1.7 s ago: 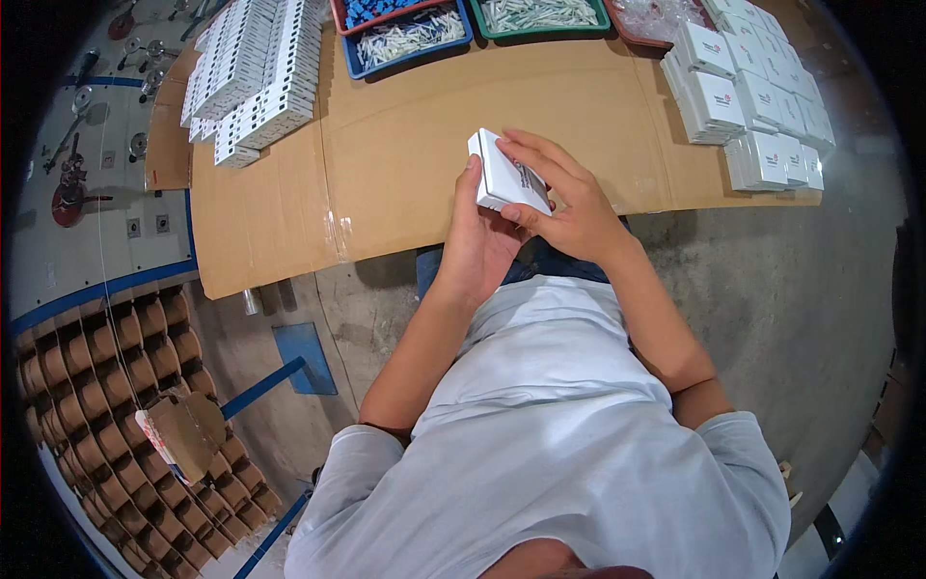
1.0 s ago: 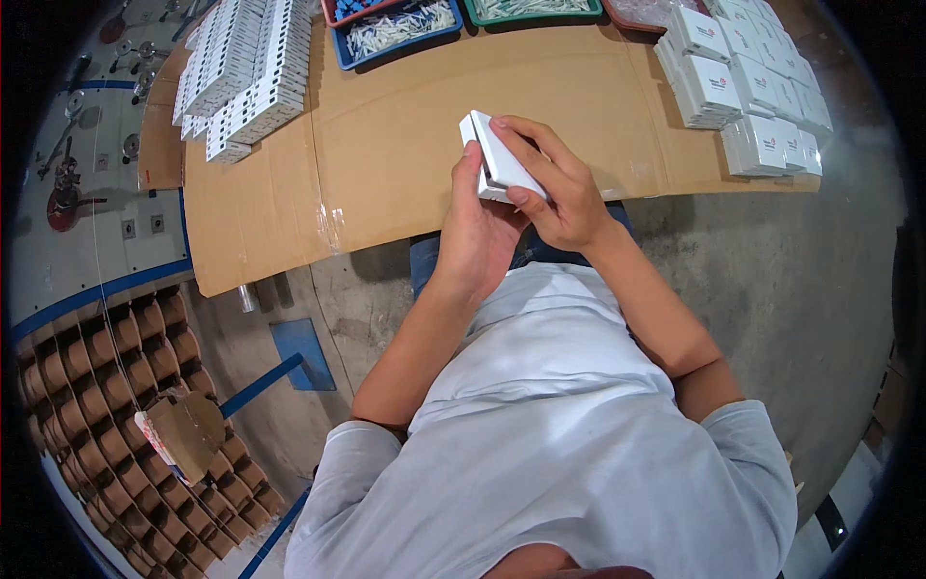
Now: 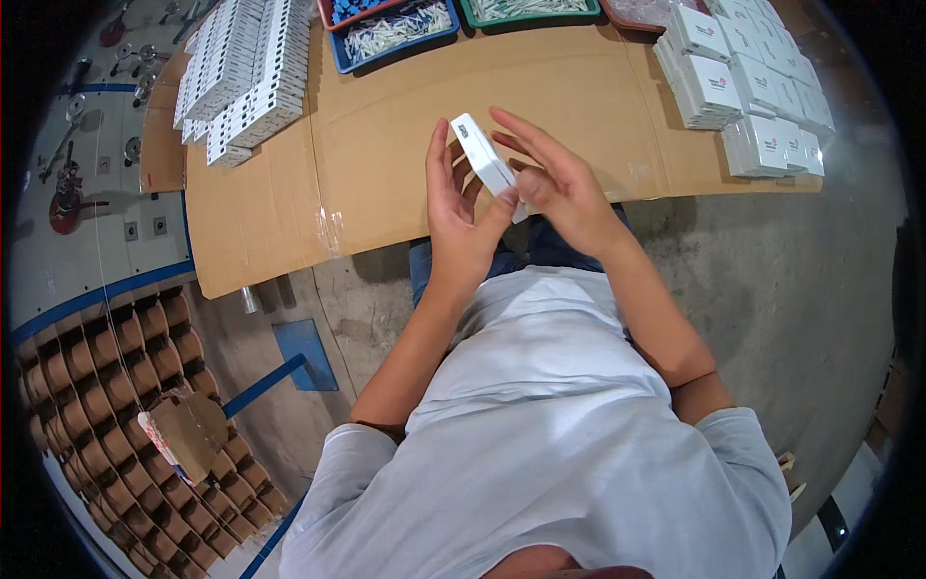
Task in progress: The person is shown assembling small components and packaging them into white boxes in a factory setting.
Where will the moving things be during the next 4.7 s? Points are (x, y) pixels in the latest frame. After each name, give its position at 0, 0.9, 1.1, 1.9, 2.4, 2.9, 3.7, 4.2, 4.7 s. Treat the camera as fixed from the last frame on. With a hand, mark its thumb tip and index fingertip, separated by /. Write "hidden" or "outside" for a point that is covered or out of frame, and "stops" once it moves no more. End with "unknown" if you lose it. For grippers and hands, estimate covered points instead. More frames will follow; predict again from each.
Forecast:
white plastic box base: (485, 165) (498, 183) (503, 177) (464, 149) (461, 118) stops
white square box lid: (495, 162) (513, 161) (530, 141) (549, 105) stops
left hand: (513, 187)/(447, 122) (531, 216)/(469, 139) (522, 203)/(471, 131) (480, 174)/(421, 132) (475, 147)/(432, 104) (475, 148)/(431, 108) (479, 151)/(421, 110) unknown
right hand: (527, 169)/(500, 116) (534, 173)/(501, 134) (554, 131)/(519, 119) (570, 134)/(577, 119) (557, 134)/(567, 105) (562, 137)/(566, 107) (565, 140)/(573, 103) (565, 140)/(573, 103) (566, 135)/(579, 99)

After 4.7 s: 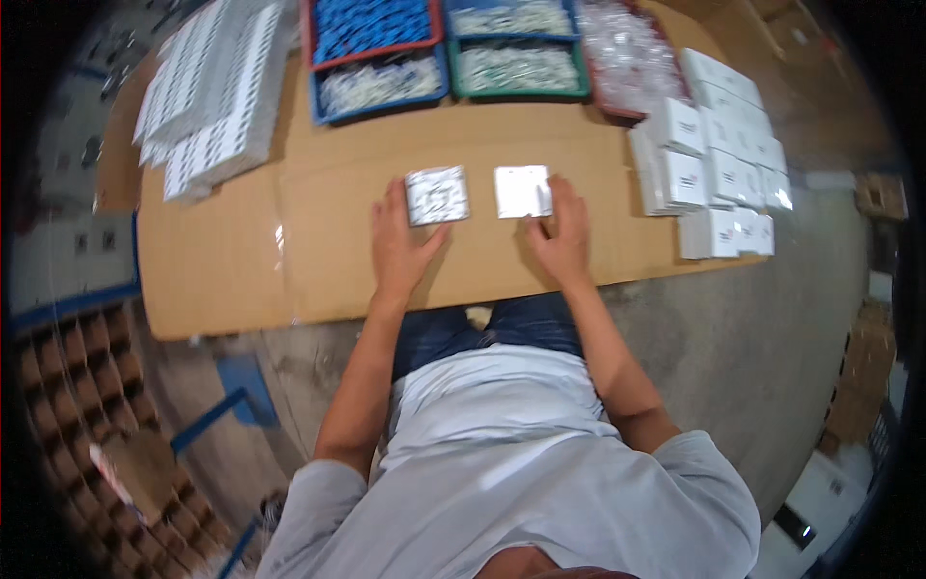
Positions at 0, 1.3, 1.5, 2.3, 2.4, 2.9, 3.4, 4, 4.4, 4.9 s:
small clear plastic bag: hidden hidden hidden hidden hidden (652, 58) (593, 160) (487, 220) (484, 231) (483, 235)
right hand: (535, 217)/(553, 184) (636, 50)/(627, 36) (655, 39)/(650, 27) (654, 66)/(653, 59) (660, 53)/(660, 49) (647, 50)/(650, 56) (605, 187)/(603, 190) (514, 242)/(509, 246) (499, 240)/(492, 243) (499, 240)/(490, 242)

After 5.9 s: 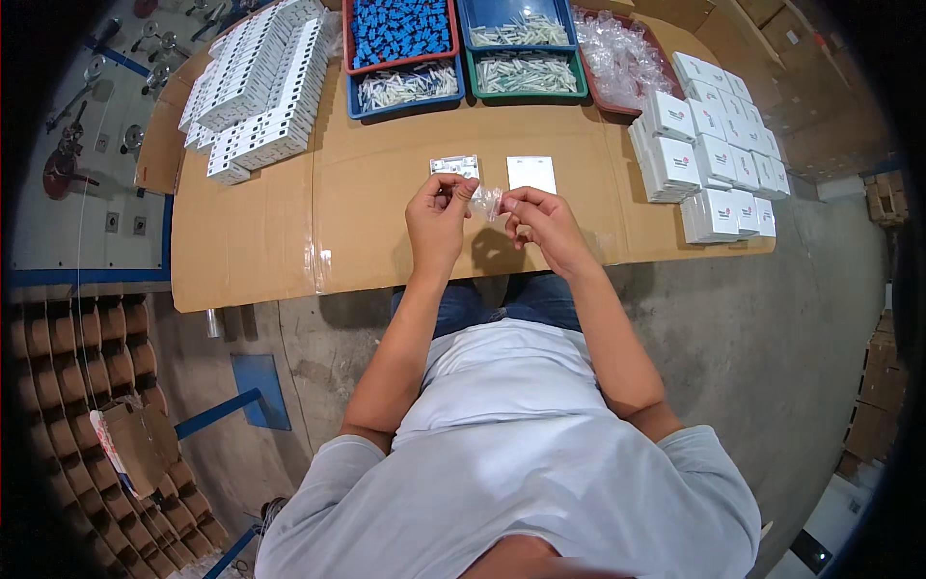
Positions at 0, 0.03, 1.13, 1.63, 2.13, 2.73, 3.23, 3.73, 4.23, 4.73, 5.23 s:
small clear plastic bag: (486, 203) (487, 203) (507, 190) (505, 188) (505, 178) (498, 192) (488, 191) (492, 194) (486, 203) (491, 219) (491, 220)
left hand: (474, 181)/(471, 184) (474, 181)/(471, 184) (503, 206)/(500, 200) (497, 201)/(488, 202) (508, 199)/(500, 198) (492, 186)/(499, 179) (481, 186)/(491, 172) (492, 197)/(494, 173) (500, 206)/(489, 176) (507, 235)/(500, 200) (506, 234)/(499, 202)
right hand: (506, 204)/(499, 207) (506, 205)/(499, 208) (514, 198)/(508, 201) (518, 199)/(521, 193) (519, 189)/(523, 181) (516, 195)/(512, 183) (501, 201)/(499, 196) (514, 197)/(508, 193) (510, 202)/(503, 200) (509, 212)/(515, 208) (508, 211)/(515, 206)

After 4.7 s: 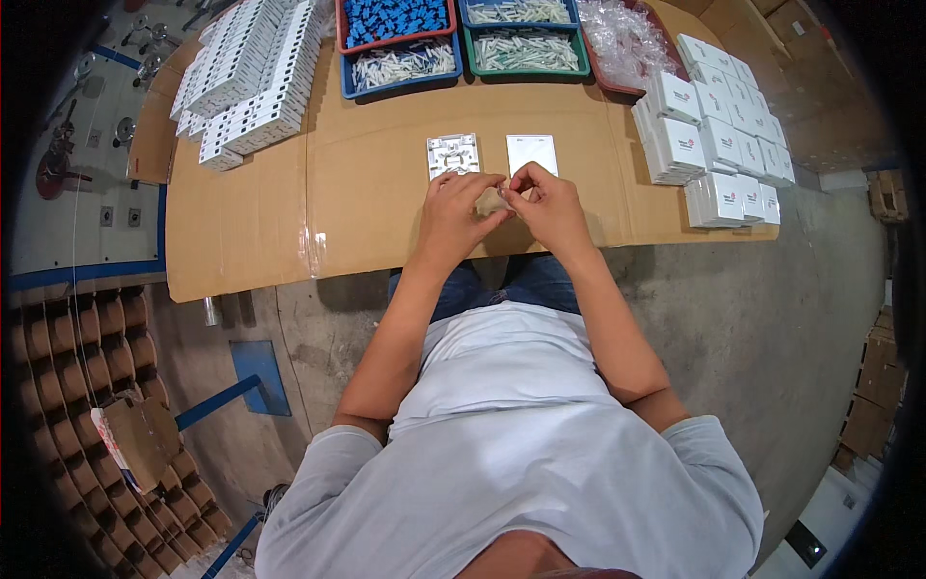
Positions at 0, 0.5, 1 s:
left hand: (507, 215)/(500, 179) (506, 214)/(499, 181) (494, 199)/(480, 164)
right hand: (509, 191)/(515, 187) (508, 190)/(515, 185) (518, 173)/(511, 177)

